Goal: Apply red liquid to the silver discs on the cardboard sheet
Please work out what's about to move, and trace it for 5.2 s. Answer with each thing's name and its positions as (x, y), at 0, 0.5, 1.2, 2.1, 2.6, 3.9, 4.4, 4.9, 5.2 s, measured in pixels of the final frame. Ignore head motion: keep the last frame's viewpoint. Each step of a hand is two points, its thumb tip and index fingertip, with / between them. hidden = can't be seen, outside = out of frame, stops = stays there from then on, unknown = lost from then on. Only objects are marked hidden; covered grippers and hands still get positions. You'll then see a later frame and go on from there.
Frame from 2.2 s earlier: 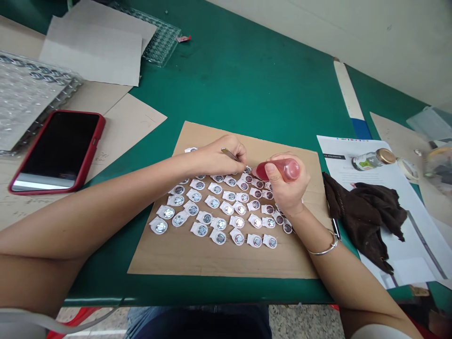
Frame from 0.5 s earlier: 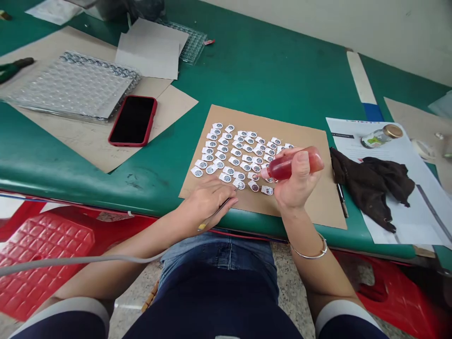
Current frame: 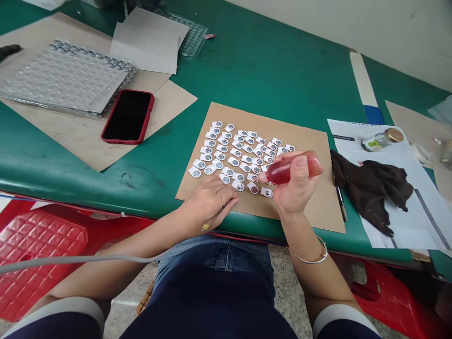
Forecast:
squeeze bottle of red liquid: (291, 169) (267, 170) (263, 170) (265, 168) (267, 167) (276, 186) (277, 195) (274, 193) (274, 193)
metal tweezers with yellow label: (218, 213) (226, 236) (226, 240) (225, 240) (224, 240) (230, 167) (222, 166) stops
left hand: (235, 201)/(237, 201) (236, 207)/(235, 210) (237, 207)/(235, 209) (236, 208)/(235, 208) (236, 208)/(236, 208) (239, 184)/(235, 188) (236, 183)/(233, 185) stops
right hand: (297, 156)/(285, 162) (253, 167)/(258, 166) (251, 168)/(255, 164) (252, 164)/(256, 164) (252, 164)/(258, 163) (252, 185)/(267, 175) (263, 190)/(273, 183) (260, 187)/(271, 181) (259, 187)/(270, 181)

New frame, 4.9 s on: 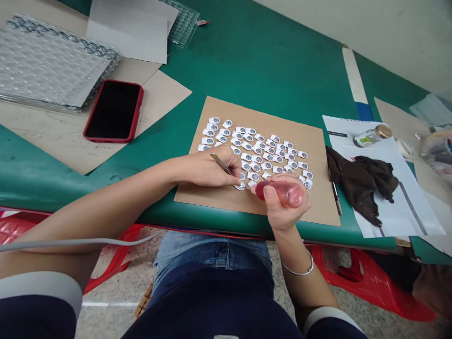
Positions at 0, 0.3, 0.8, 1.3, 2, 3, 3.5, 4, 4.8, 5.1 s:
squeeze bottle of red liquid: (279, 193) (278, 193) (278, 195) (277, 195) (275, 195) (301, 185) (303, 141) (302, 142) (274, 152) (266, 154)
metal tweezers with yellow label: (223, 166) (223, 165) (223, 165) (223, 163) (223, 163) (223, 164) (218, 172) (219, 173) (224, 214) (226, 224)
left hand: (236, 182)/(236, 186) (236, 182)/(236, 186) (236, 183)/(236, 185) (237, 182)/(236, 185) (237, 182)/(235, 185) (237, 181)/(237, 184) (237, 176)/(239, 179) (236, 175)/(237, 178) (238, 187)/(234, 192) (239, 191)/(236, 194)
right hand: (264, 187)/(275, 181) (263, 187)/(275, 181) (262, 189)/(274, 183) (261, 189)/(272, 183) (260, 190)/(271, 183) (306, 177)/(300, 170) (306, 125)/(296, 130) (303, 130)/(293, 134) (260, 149)/(264, 148) (251, 153)/(258, 150)

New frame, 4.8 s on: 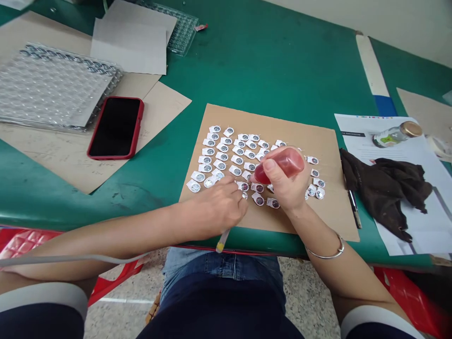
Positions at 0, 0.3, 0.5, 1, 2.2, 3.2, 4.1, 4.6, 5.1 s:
squeeze bottle of red liquid: (279, 166) (270, 169) (271, 169) (270, 169) (273, 166) (274, 171) (275, 171) (273, 173) (272, 174)
metal tweezers with yellow label: (226, 234) (229, 245) (228, 246) (228, 245) (227, 239) (222, 203) (220, 188) (220, 186) (220, 184)
left hand: (240, 204)/(236, 208) (242, 208)/(239, 210) (240, 207)/(238, 209) (242, 207)/(239, 208) (239, 204)/(236, 210) (241, 196)/(239, 202) (234, 191)/(237, 195) stops
right hand: (262, 163)/(268, 160) (253, 168)/(261, 163) (252, 169)/(260, 164) (251, 169)/(260, 164) (255, 165)/(264, 161) (253, 173)/(265, 165) (255, 170)/(265, 166) (253, 172)/(263, 168) (253, 174)/(261, 170)

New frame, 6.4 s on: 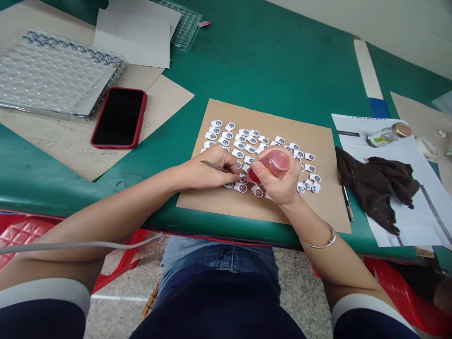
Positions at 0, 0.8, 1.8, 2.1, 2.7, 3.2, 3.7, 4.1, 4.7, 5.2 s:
squeeze bottle of red liquid: (270, 167) (270, 166) (313, 141) (341, 118) (313, 136) (305, 139) (279, 149) stops
metal tweezers with yellow label: (219, 168) (219, 163) (204, 136) (235, 157) (226, 179) (228, 186) (229, 210) stops
left hand: (236, 178)/(238, 182) (238, 178)/(238, 180) (238, 146)/(235, 141) (255, 162)/(255, 161) (248, 175)/(247, 177) (245, 177)/(244, 182) (247, 184)/(242, 188) stops
right hand: (251, 166)/(260, 160) (252, 166)/(260, 159) (351, 123)/(316, 133) (359, 100)/(329, 117) (320, 121)/(306, 131) (309, 125)/(295, 135) (265, 147)/(269, 145) (262, 147)/(266, 146) (263, 146)/(267, 145) (265, 143)/(270, 143)

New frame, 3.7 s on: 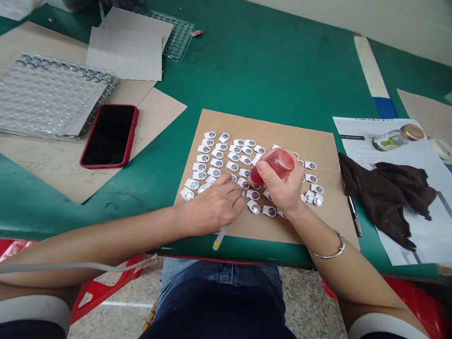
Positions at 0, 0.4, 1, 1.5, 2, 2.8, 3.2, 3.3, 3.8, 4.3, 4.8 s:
squeeze bottle of red liquid: (273, 166) (270, 166) (271, 165) (272, 164) (274, 164) (272, 168) (284, 169) (280, 170) (275, 171) (274, 173) (273, 174)
metal tweezers with yellow label: (222, 233) (223, 234) (223, 234) (223, 233) (222, 232) (224, 228) (218, 198) (217, 195) (216, 193) (215, 190) (215, 189)
left hand: (241, 202)/(236, 205) (241, 203)/(234, 207) (241, 203)/(236, 207) (240, 203)/(236, 206) (240, 202)/(237, 205) (238, 201)/(235, 206) (236, 192)/(238, 197) (237, 191)/(238, 196) (237, 191)/(239, 194) (234, 189)/(238, 193) (234, 189)/(238, 193)
right hand: (257, 165)/(263, 160) (254, 164)/(260, 162) (256, 163)/(261, 160) (258, 160)/(263, 158) (257, 164)/(267, 158) (250, 172)/(263, 164) (265, 166)/(272, 164) (261, 167)/(270, 166) (256, 168)/(267, 165) (254, 172)/(265, 167) (254, 173)/(263, 167)

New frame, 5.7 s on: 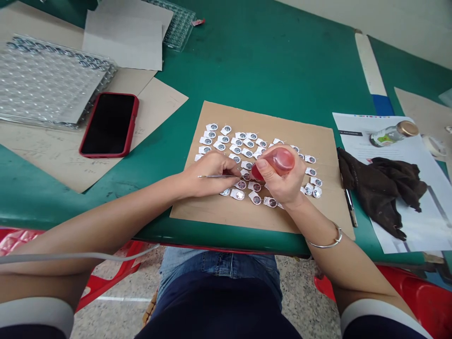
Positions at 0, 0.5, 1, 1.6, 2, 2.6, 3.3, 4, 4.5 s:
squeeze bottle of red liquid: (273, 164) (273, 164) (309, 150) (354, 133) (360, 132) (351, 120) (329, 135) (314, 139) (286, 151)
metal tweezers with yellow label: (219, 176) (220, 171) (195, 137) (169, 109) (178, 114) (214, 131) (240, 173) (240, 196) (242, 217)
left hand: (236, 179)/(241, 182) (235, 178)/(241, 180) (226, 141)/(225, 137) (205, 119)/(195, 122) (214, 129)/(206, 130) (247, 147)/(244, 144) (258, 176)/(259, 175) (250, 183)/(253, 188) (257, 187)/(249, 193)

